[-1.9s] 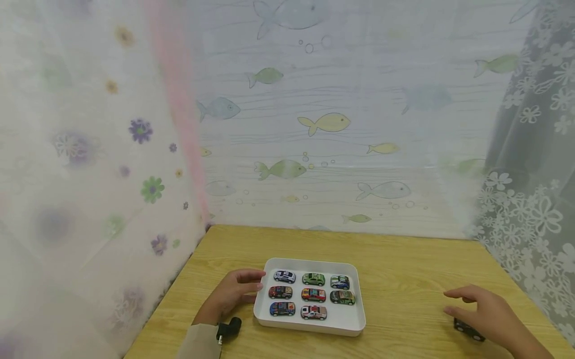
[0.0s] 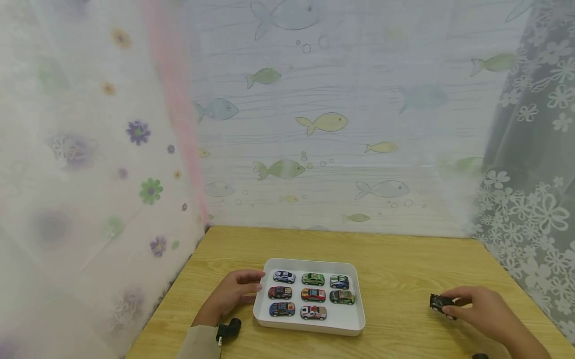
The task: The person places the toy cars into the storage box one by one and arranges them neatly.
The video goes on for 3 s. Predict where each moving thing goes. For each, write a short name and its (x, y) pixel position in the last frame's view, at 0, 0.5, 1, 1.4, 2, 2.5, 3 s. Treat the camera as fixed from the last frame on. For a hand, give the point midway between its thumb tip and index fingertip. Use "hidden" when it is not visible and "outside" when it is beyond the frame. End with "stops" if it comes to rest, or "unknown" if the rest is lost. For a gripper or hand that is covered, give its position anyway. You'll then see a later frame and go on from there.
black toy car: (444, 306) (418, 294) (393, 286) (379, 285) (358, 291) (350, 302) (345, 309)
right hand: (437, 302) (413, 292) (389, 284) (375, 283) (357, 290) (347, 300) (341, 306)

